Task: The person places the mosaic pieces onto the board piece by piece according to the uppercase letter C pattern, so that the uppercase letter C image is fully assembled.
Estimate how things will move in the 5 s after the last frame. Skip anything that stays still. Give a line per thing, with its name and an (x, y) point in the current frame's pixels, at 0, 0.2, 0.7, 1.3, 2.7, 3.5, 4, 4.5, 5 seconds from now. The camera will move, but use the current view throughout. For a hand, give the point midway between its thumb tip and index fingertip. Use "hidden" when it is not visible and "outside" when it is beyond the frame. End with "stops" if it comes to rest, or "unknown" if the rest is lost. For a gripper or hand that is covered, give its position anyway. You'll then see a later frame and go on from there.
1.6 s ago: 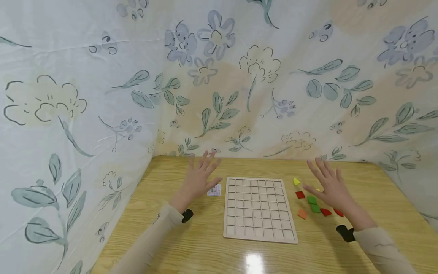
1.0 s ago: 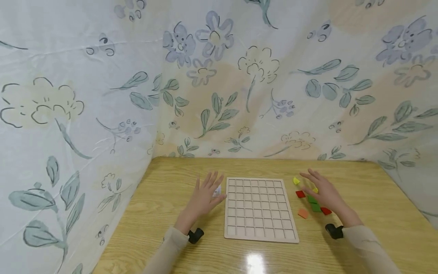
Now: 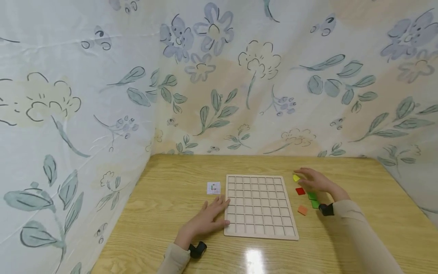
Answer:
yellow quarter-circle mosaic piece: (296, 178) (296, 178) (296, 178) (296, 178) (284, 170) (269, 173) (259, 177) (253, 181) (248, 185)
right hand: (299, 177) (299, 177) (299, 178) (300, 179) (288, 171) (273, 174) (262, 178) (256, 181) (252, 186)

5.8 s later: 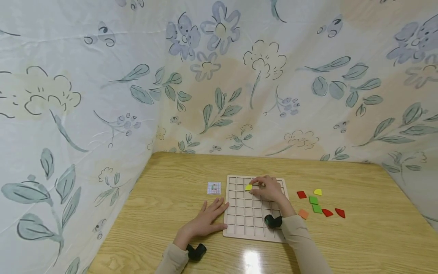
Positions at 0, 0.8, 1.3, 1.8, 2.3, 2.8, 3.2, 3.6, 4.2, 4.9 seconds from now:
red square mosaic piece: (301, 194) (301, 194) (301, 194) (301, 194) (301, 194) (301, 194) (301, 194) (301, 194) (300, 193) (292, 184)
right hand: (252, 188) (252, 188) (256, 186) (266, 186) (281, 185) (295, 185) (303, 190) (306, 193) (305, 193) (296, 186)

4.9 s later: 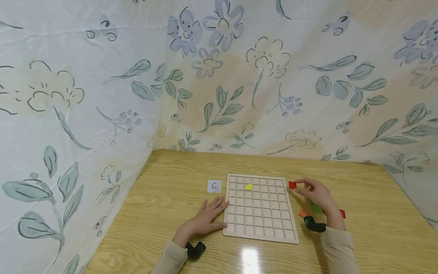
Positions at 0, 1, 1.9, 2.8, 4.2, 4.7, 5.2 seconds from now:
red square mosaic piece: (292, 185) (270, 185) (256, 187) stops
right hand: (297, 186) (274, 187) (260, 189) (260, 189) (283, 188) (303, 187) (317, 191)

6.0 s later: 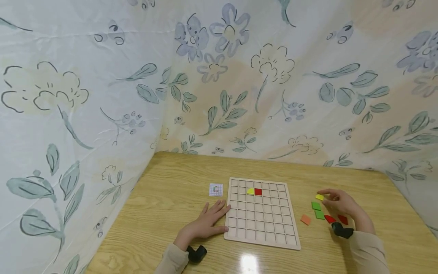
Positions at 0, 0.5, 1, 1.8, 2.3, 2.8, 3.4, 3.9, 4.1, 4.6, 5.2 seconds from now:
yellow quarter-circle mosaic piece: (320, 197) (318, 196) (315, 192) (294, 185) (284, 185) (275, 189) (271, 191) (270, 191) (269, 191) stops
right hand: (323, 199) (322, 198) (318, 195) (296, 188) (286, 187) (277, 191) (273, 192) stops

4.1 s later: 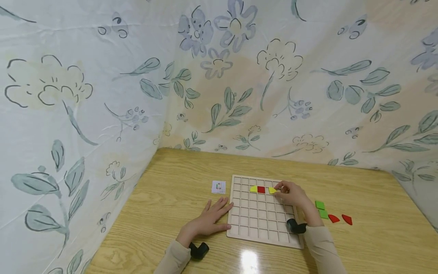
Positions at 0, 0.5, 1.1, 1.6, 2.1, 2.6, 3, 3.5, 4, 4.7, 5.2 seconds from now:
right hand: (277, 192) (275, 192) (274, 193) (279, 193) (293, 195) (308, 200) (320, 203) (325, 206) stops

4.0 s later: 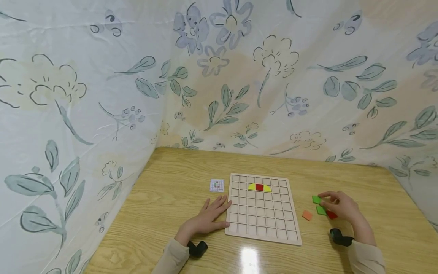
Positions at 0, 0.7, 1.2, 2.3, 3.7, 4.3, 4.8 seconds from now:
green square mosaic piece: (317, 199) (317, 199) (317, 197) (309, 206) (307, 196) (297, 194) (284, 193)
right hand: (322, 201) (322, 200) (322, 199) (318, 205) (311, 198) (302, 196) (288, 195)

